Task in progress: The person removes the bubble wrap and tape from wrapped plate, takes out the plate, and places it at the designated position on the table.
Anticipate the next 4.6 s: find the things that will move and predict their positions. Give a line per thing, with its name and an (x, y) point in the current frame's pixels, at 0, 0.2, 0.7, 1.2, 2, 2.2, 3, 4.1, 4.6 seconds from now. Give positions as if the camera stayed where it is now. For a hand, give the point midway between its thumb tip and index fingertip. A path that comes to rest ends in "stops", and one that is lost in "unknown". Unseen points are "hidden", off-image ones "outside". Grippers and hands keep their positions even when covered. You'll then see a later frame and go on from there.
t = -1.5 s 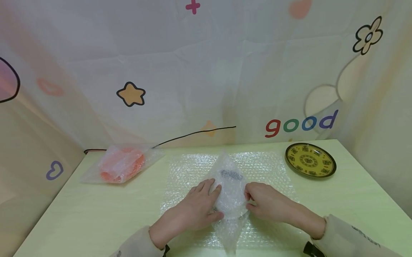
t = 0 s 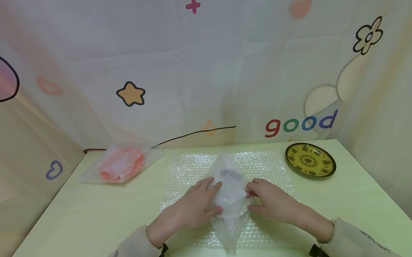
left hand: (223, 190) (223, 188) (221, 182) (220, 177) (215, 172) (213, 170) (204, 163) (197, 155) (220, 171)

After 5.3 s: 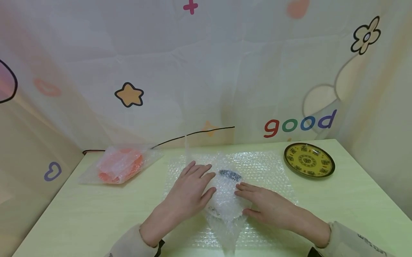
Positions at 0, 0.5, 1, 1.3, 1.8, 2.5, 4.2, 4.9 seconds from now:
clear bubble wrap sheet: (221, 198) (220, 198) (218, 198) (217, 198) (215, 197) (213, 198) (209, 200) (207, 200)
left hand: (217, 178) (214, 179) (208, 180) (206, 181) (203, 182) (197, 182) (195, 197) (186, 199)

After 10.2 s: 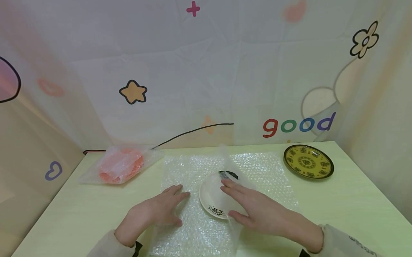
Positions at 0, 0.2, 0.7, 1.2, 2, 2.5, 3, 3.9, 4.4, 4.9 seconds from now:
clear bubble wrap sheet: (209, 201) (209, 201) (211, 200) (213, 200) (217, 200) (219, 199) (221, 199) (223, 200) stops
right hand: (226, 196) (227, 193) (231, 186) (236, 179) (241, 167) (246, 164) (246, 165) (251, 169) (253, 174) (251, 179)

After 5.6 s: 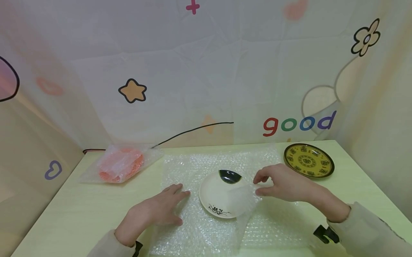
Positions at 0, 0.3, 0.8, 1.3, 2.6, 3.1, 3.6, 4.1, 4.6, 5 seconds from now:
right hand: (253, 185) (255, 188) (261, 186) (262, 189) (262, 204) (261, 206) (260, 203) (250, 186) (242, 178) (238, 176)

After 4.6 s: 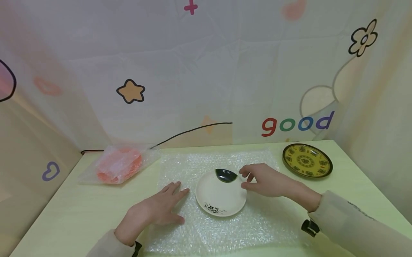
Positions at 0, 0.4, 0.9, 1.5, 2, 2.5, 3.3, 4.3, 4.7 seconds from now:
white plate with dark green patch: (221, 193) (221, 193) (221, 193) (220, 193) (221, 195) (226, 192) (237, 183) (256, 170) (269, 165)
right hand: (240, 178) (237, 176) (236, 175) (236, 176) (238, 177) (243, 176) (255, 172) (275, 165) (287, 163)

